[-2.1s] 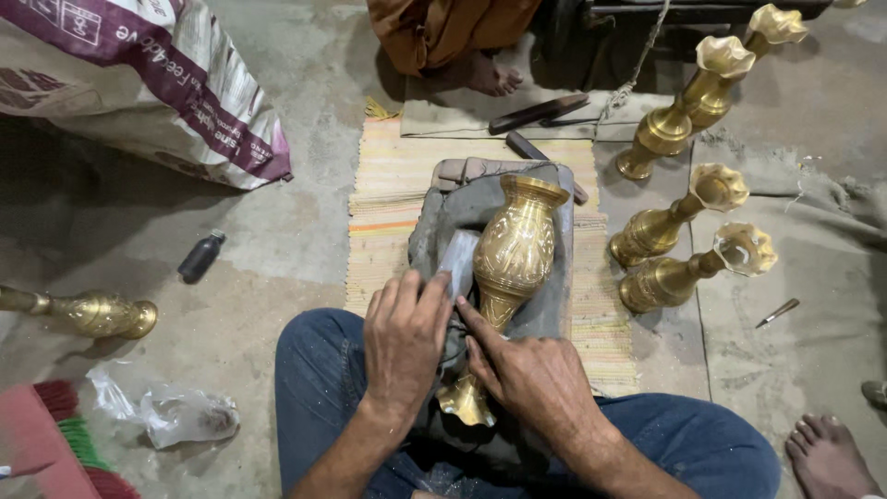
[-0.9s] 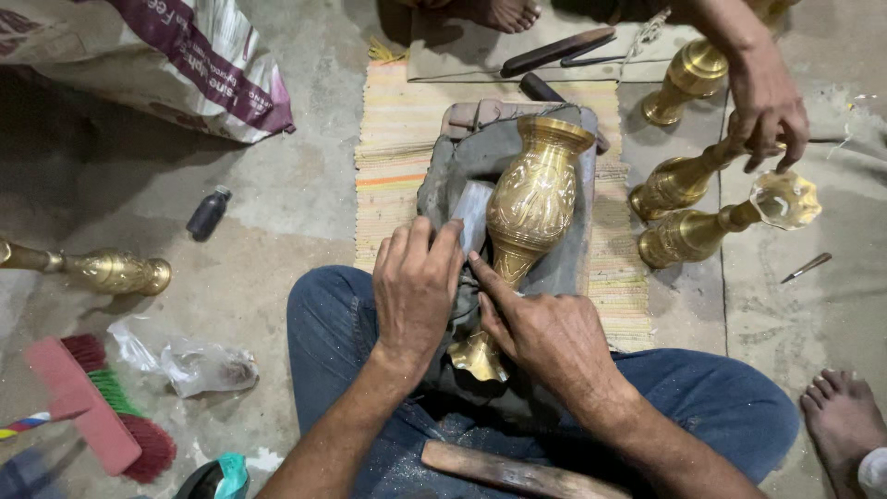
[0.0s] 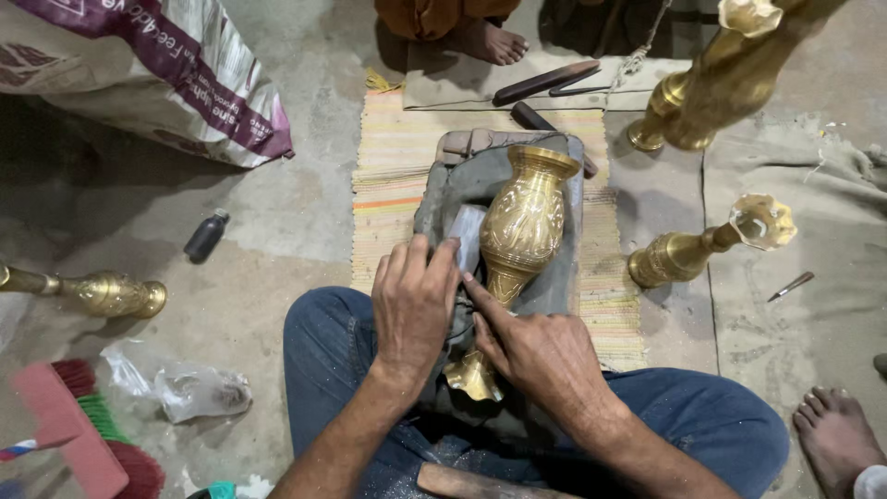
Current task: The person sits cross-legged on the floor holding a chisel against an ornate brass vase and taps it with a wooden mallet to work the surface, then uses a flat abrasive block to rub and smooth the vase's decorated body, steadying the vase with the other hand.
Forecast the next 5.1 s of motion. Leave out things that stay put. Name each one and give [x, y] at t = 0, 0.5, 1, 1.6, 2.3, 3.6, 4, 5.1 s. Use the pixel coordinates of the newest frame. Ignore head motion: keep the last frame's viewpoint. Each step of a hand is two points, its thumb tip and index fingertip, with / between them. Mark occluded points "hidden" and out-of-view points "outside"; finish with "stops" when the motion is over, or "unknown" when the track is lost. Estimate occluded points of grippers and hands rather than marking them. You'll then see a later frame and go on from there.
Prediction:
left hand: [455, 267]/[448, 239] [450, 273]/[444, 245] [447, 277]/[442, 251] [442, 298]/[437, 269] [448, 269]/[442, 241] [447, 264]/[440, 239] [448, 267]/[441, 239] [442, 289]/[434, 258]

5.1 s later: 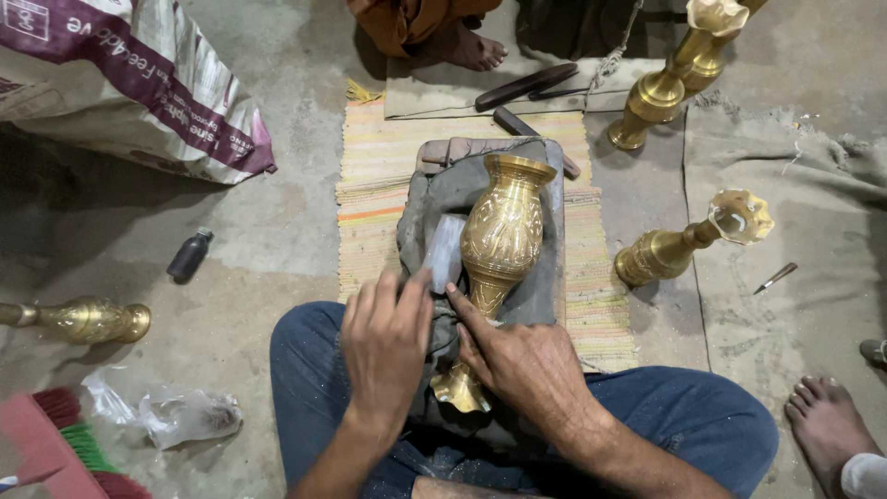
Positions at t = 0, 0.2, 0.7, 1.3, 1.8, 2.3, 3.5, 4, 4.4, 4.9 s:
left hand: [429, 299]/[420, 269] [432, 293]/[421, 267] [433, 281]/[426, 255] [430, 287]/[423, 261] [429, 300]/[420, 274] [428, 302]/[419, 275] [435, 282]/[425, 253] [434, 298]/[423, 267] [432, 293]/[423, 265] [431, 303]/[422, 276]

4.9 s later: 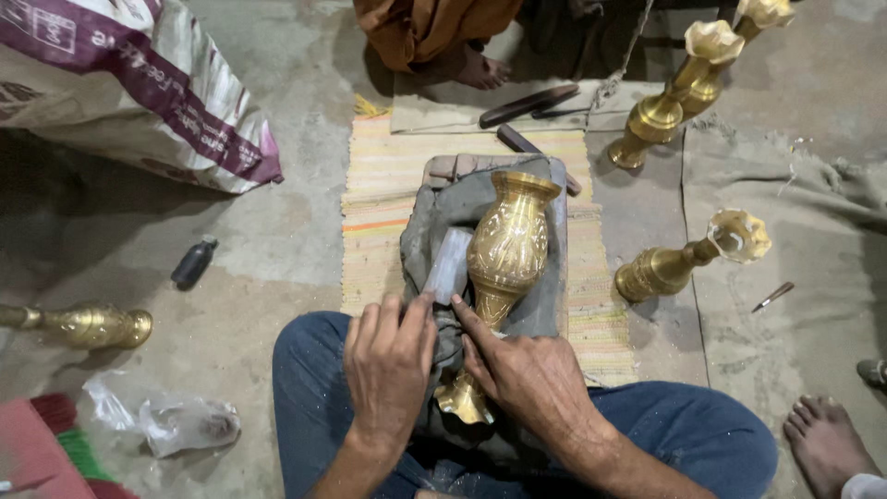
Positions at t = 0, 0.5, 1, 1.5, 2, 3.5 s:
left hand: [435, 314]/[426, 287] [441, 311]/[430, 281] [442, 298]/[433, 271] [443, 288]/[434, 262] [442, 290]/[432, 263] [436, 315]/[428, 287]

